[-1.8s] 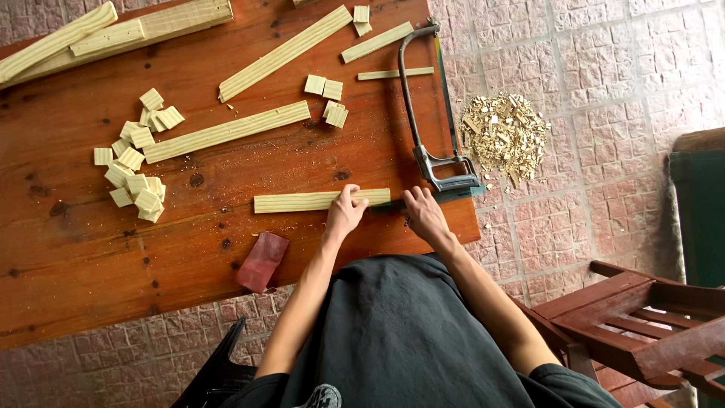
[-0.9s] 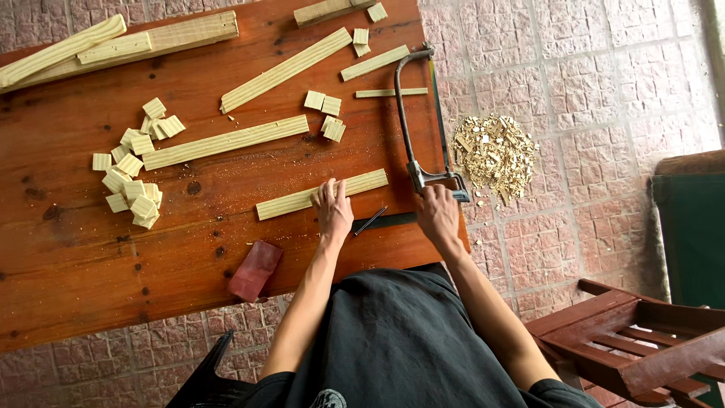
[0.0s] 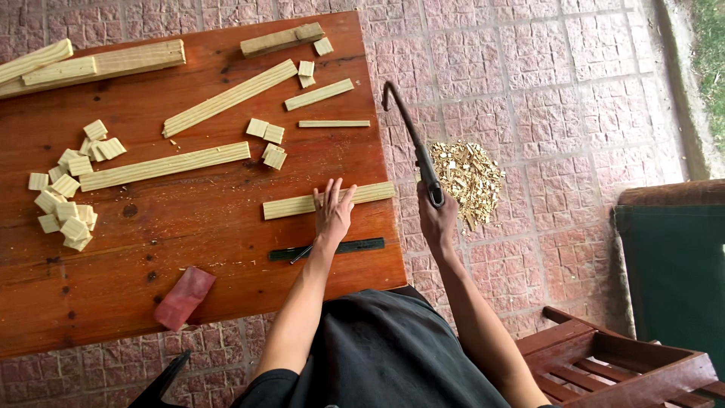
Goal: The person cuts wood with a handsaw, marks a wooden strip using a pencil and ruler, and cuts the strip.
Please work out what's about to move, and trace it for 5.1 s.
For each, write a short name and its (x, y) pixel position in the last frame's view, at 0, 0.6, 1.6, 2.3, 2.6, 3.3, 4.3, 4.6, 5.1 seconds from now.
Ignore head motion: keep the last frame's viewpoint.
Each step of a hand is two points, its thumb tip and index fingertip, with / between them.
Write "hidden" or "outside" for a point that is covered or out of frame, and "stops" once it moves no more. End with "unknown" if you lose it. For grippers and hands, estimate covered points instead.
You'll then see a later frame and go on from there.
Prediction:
metal hacksaw: (415, 145) (416, 150) (413, 142) (407, 119) (408, 118) (399, 118) (408, 125) (402, 124) (402, 122)
long pine strip: (328, 201) (349, 184) (348, 174) (350, 174) (348, 174) (347, 178) (348, 173) stops
left hand: (351, 203)/(354, 186) (380, 183)/(378, 162) (381, 171)/(380, 151) (381, 171)/(381, 152) (381, 172)/(381, 153) (380, 175)/(380, 156) (382, 171)/(382, 152) stops
right hand: (423, 187)/(423, 207) (421, 188)/(420, 204) (420, 188)/(421, 202) (406, 149)/(408, 159) (408, 154)/(409, 163) (401, 142)/(405, 150) (409, 157)/(411, 163) (406, 148)/(405, 158) (401, 141)/(402, 149)

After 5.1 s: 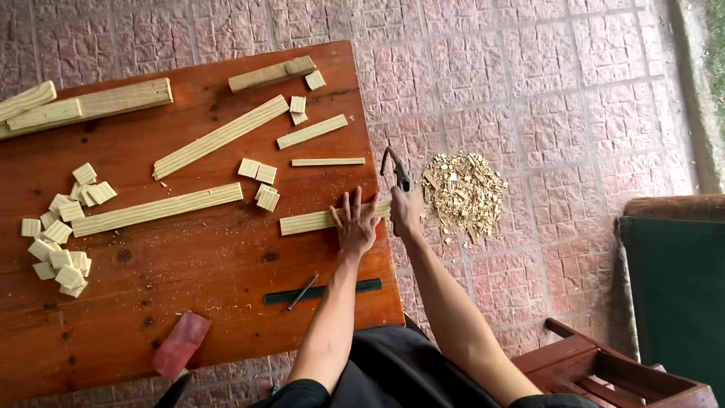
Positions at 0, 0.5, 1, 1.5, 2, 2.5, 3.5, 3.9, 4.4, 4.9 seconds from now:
metal hacksaw: (398, 171) (404, 191) (410, 190) (401, 187) (404, 190) (399, 181) (399, 182) (403, 186) (408, 201) (403, 191)
left hand: (378, 216)/(379, 193) (378, 219)/(378, 197) (385, 217)/(378, 195) (381, 204)/(366, 176) (384, 204)/(365, 179) (382, 206)/(364, 181) (382, 206)/(363, 180) (381, 206)/(362, 177) (380, 207)/(362, 180) (380, 212)/(363, 183)
right hand: (397, 187)/(398, 196) (405, 217)/(406, 231) (410, 203)/(413, 223) (400, 211)/(402, 224) (403, 212)/(403, 226) (395, 199)/(395, 211) (396, 204)/(397, 212) (401, 208)/(402, 224) (404, 232)/(407, 252) (400, 208)/(400, 222)

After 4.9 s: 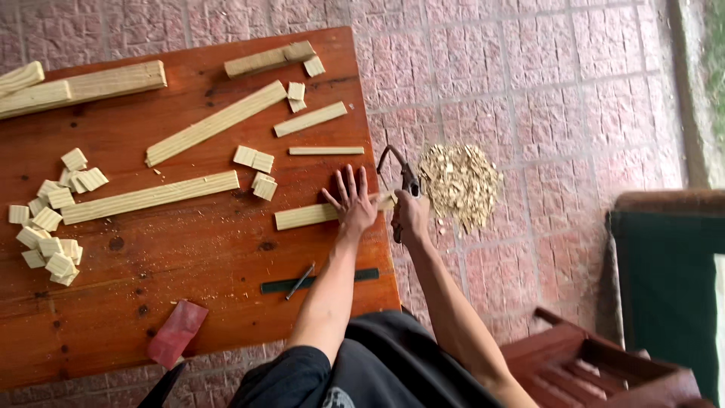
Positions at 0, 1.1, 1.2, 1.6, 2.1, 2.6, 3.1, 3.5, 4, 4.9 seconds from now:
right hand: (400, 193)/(400, 206) (396, 184)/(398, 199) (393, 179)/(395, 190) (405, 199)/(406, 212) (398, 194)/(399, 211) (389, 180)/(390, 193) (401, 199)/(403, 220) (397, 188)/(399, 201) (389, 191)/(392, 205) (397, 185)/(400, 200)

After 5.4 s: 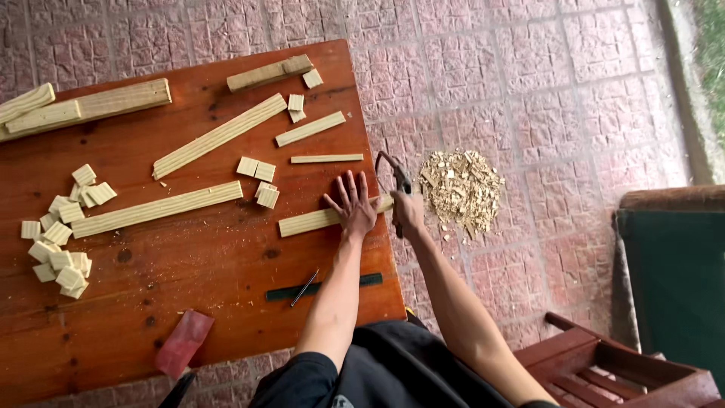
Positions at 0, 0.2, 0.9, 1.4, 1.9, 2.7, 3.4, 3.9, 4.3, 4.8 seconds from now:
metal hacksaw: (399, 176) (402, 182) (407, 195) (407, 194) (406, 189) (402, 198) (406, 197) (400, 190) stops
long pine strip: (343, 214) (344, 216) (343, 214) (340, 212) (340, 210) (339, 230) (341, 221) (339, 217) stops
left hand: (380, 196)/(363, 172) (379, 195)/(362, 169) (381, 195)/(362, 172) (380, 195)/(361, 170) (380, 195)/(360, 170) (377, 210)/(374, 187) (396, 206)/(395, 208) (396, 207)/(399, 204) stops
right hand: (394, 191)/(395, 204) (398, 199)/(400, 213) (402, 224)/(406, 241) (401, 224)/(404, 242) (401, 212)/(406, 227) (398, 222)/(403, 237) (403, 220)/(407, 233) (398, 210)/(400, 222) (399, 218)/(399, 230) (395, 215)/(397, 231)

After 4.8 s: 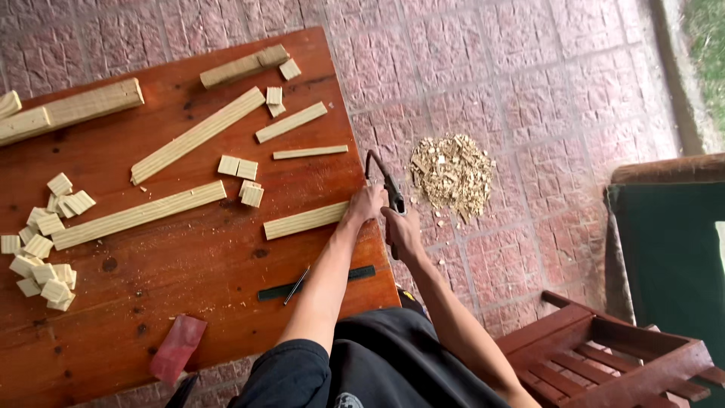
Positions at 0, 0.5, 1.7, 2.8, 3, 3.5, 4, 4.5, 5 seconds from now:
metal hacksaw: (387, 184) (388, 183) (396, 185) (391, 190) (398, 191) (410, 188) (384, 194) (367, 216) (317, 192)
small square wood piece: hidden hidden hidden hidden (390, 208) (401, 199) (377, 181) (316, 174) (245, 242)
left hand: (383, 201)/(385, 198) (384, 202)/(386, 201) (386, 199)/(388, 199) (388, 200)/(387, 203) (392, 200)/(393, 201) (402, 191)/(401, 194) (377, 174)/(379, 179) (305, 166)/(310, 181) (248, 242)/(244, 240)
right hand: (385, 211)/(388, 227) (386, 208)/(389, 220) (394, 203)/(398, 216) (390, 209)/(396, 221) (398, 213)/(406, 227) (409, 220)/(419, 238) (384, 245)/(397, 273) (374, 281)/(380, 302) (321, 249)/(342, 272)

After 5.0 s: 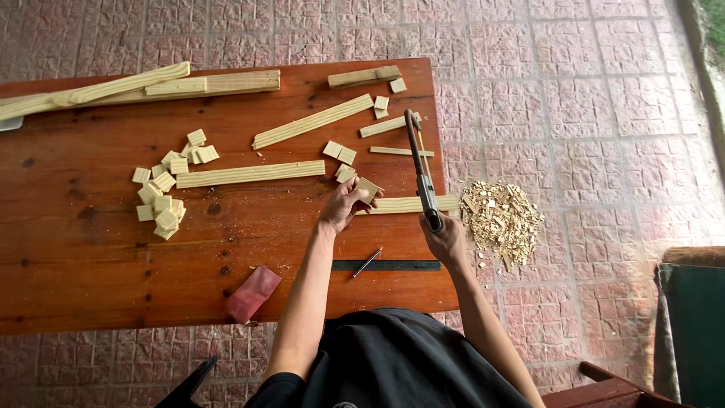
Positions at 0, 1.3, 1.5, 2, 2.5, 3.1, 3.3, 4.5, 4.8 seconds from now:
metal hacksaw: (421, 172) (397, 177) stops
long pine strip: (404, 205) (404, 205) (404, 205) (404, 205) (404, 205) (404, 205) (404, 205) (402, 208) (389, 203)
small square wood piece: (367, 190) (334, 222) (332, 224) (330, 227) (337, 226) (369, 231) (374, 231) (332, 166) (332, 166)
left hand: (370, 191)/(366, 190) (337, 220)/(339, 223) (334, 222)/(337, 224) (334, 220)/(333, 230) (336, 217)/(340, 224) (368, 225)/(372, 232) (372, 228)/(375, 227) (363, 230)/(365, 212) (349, 233)/(347, 216)
right hand: (423, 214)/(437, 238) (347, 231)/(351, 223) (342, 234)/(344, 220) (339, 234)/(348, 242) (362, 248)/(368, 260) (402, 222)/(393, 228) (380, 226)/(380, 230) (372, 272)/(365, 261) (371, 272)/(367, 262)

